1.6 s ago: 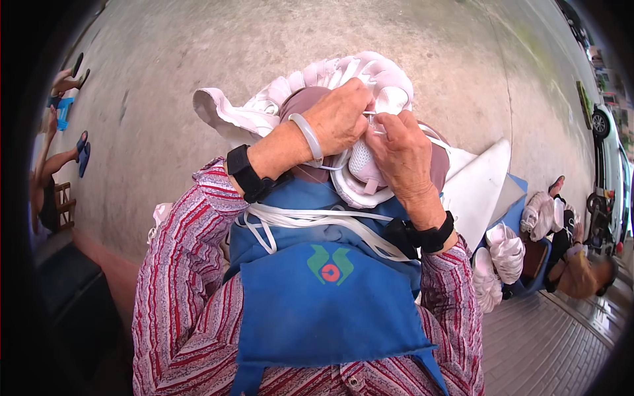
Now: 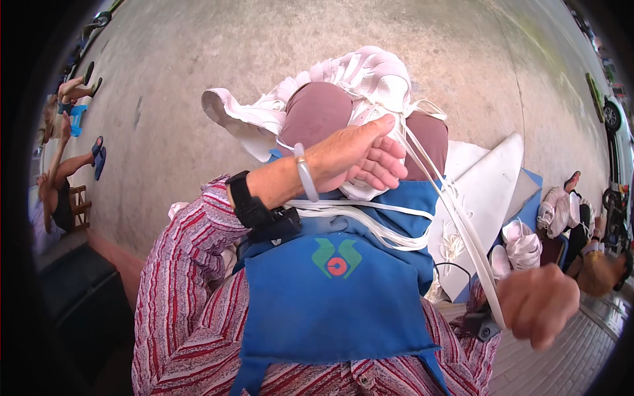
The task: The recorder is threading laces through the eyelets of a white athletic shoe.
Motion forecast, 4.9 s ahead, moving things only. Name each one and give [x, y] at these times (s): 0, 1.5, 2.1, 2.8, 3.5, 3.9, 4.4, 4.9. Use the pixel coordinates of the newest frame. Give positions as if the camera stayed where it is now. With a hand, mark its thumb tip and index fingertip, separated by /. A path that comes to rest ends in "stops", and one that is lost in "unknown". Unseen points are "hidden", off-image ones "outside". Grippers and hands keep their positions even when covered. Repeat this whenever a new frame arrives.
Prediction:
white flat shoelace: [441, 188] [405, 157] [398, 148] [395, 150] [403, 173] [381, 170] [381, 165] [377, 146]
left hand: [387, 122]/[399, 157] [378, 103]/[378, 100] [394, 83]/[395, 78] [386, 110]/[380, 106] [389, 131]/[370, 147] [393, 131]/[392, 147] [389, 155]/[385, 173] [380, 149]/[374, 167]
right hand: [532, 345]/[526, 347] [391, 175]/[381, 192] [384, 170]/[373, 184] [385, 169]/[373, 185] [388, 212]/[384, 223] [405, 182]/[402, 185] [408, 121]/[413, 119] [421, 123]/[417, 118]

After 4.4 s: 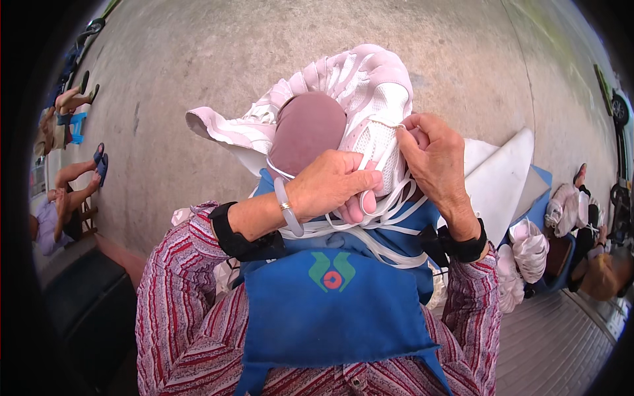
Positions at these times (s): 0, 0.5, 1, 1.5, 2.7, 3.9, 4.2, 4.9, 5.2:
white flat shoelace: [371, 183] [368, 162] [364, 166] [365, 171] [361, 171] [362, 176] stops
left hand: [380, 174]/[376, 191] [369, 168]/[364, 186] [363, 177]/[359, 194] [363, 184]/[358, 200] [358, 178]/[352, 198] [358, 186]/[351, 204] [358, 187]/[350, 206] stops
right hand: [403, 132]/[408, 128] [417, 133]/[413, 126] [422, 136]/[430, 142] [412, 131]/[417, 131] [408, 146]/[420, 146] [421, 131]/[419, 125] [417, 132]/[417, 126] [419, 131]/[420, 125] [419, 134]/[422, 137]

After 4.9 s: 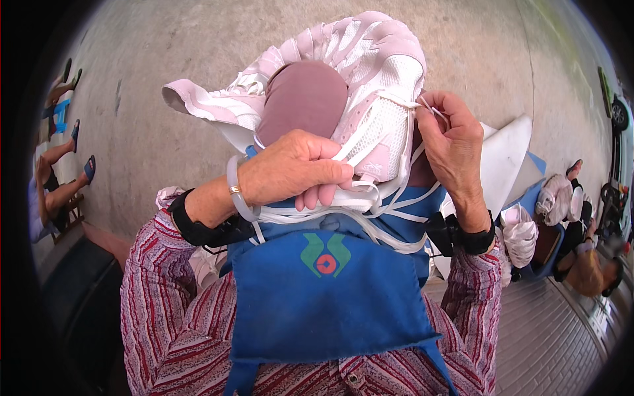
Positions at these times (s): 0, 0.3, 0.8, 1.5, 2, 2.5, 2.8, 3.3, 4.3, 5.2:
white flat shoelace: [353, 157] [352, 158] [347, 164] [341, 164] [352, 165] [338, 147] [330, 154] [324, 176] [333, 199] [269, 55]
left hand: [349, 171]/[342, 190] [350, 173]/[343, 191] [345, 182]/[337, 195] [340, 180]/[330, 192] [353, 159]/[352, 183] [330, 161]/[327, 158] [307, 167]/[320, 159] [301, 197]/[304, 192] [318, 251]/[311, 256] [144, 33]/[162, 74]
right hand: [420, 108]/[422, 101] [420, 111]/[422, 114] [423, 109]/[420, 114] [423, 116]/[421, 119] [417, 105]/[417, 114] [420, 116]/[419, 117] [413, 113]/[414, 121] [401, 130]/[414, 125] [394, 126]/[403, 113] [448, 140]/[425, 137]

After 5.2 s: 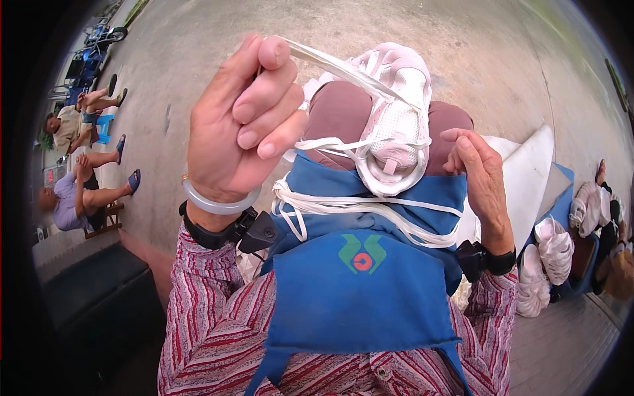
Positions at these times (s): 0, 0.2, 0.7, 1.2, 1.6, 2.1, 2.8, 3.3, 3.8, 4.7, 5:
white and pink athletic shoe: [397, 129] [394, 127] [387, 132] [385, 138] [379, 145] [385, 141] [390, 148] [384, 154] [374, 164] [398, 132] [388, 142]
white flat shoelace: [322, 61] [289, 61] [218, 64] [199, 67] [196, 83] [201, 75] [164, 116] [181, 98] [240, 129] [530, 141] [574, 176]
left hand: [240, 41]/[268, 59] [217, 47]/[249, 67] [130, 66]/[169, 82] [113, 78]/[145, 87] [112, 90]/[137, 103] [111, 84]/[134, 104] [104, 111]/[131, 136] [114, 98]/[126, 123] [154, 92]/[157, 126] [385, 116]/[390, 97] [397, 130]/[410, 112]
right hand: [461, 139]/[443, 141] [440, 149]/[434, 144] [415, 144]/[411, 140] [405, 132]/[402, 125] [401, 128]/[399, 122] [396, 119]/[392, 111] [378, 122]/[365, 103] [375, 113]/[369, 109] [382, 144]/[372, 142] unknown

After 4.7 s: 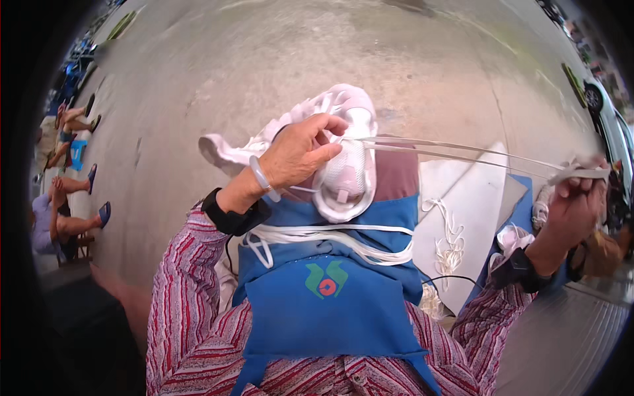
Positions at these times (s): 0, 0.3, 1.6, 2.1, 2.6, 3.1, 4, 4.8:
white and pink athletic shoe: [348, 162] [342, 172] [352, 168] [350, 160] [351, 155] [340, 147] [349, 149] [347, 157]
white flat shoelace: [456, 150] [510, 172] [534, 217] [397, 136] [393, 159] [343, 188] [343, 166] [346, 189]
left hand: [336, 150]/[339, 133] [348, 161]/[358, 144] [380, 157]/[384, 152] [381, 129]/[375, 135] [386, 133]/[389, 137] [323, 149]/[325, 154] [343, 172]/[331, 190] [347, 205]/[334, 231]
right hand: [601, 174]/[590, 153] [605, 190]/[596, 176] unknown

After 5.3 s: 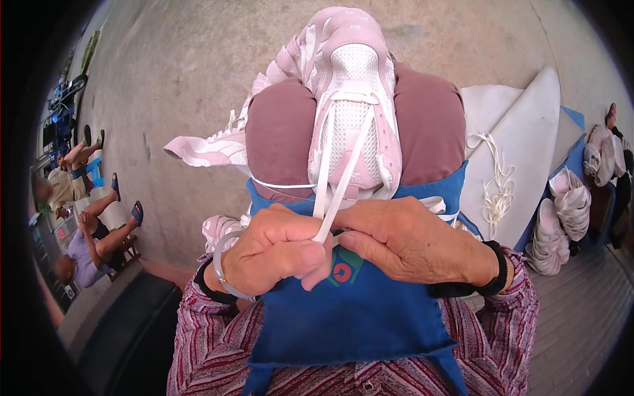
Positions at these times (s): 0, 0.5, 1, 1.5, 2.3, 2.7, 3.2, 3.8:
white flat shoelace: [329, 208] [340, 211] [372, 180] [373, 161] [370, 188] [327, 168] [320, 126] [333, 103]
left hand: [320, 248]/[311, 277] [342, 260]/[325, 269] [381, 261]/[365, 258] [384, 258]/[367, 255] [366, 251]/[346, 278] [262, 201]/[266, 242] [117, 196]/[120, 207] [102, 195]/[104, 165]
right hand: [347, 240]/[342, 231] [360, 242]/[352, 226] [377, 168]/[375, 162] [374, 174]/[374, 182] [385, 169]/[374, 158] [393, 171]/[382, 161] [603, 149]/[596, 158] [435, 125]/[425, 107]

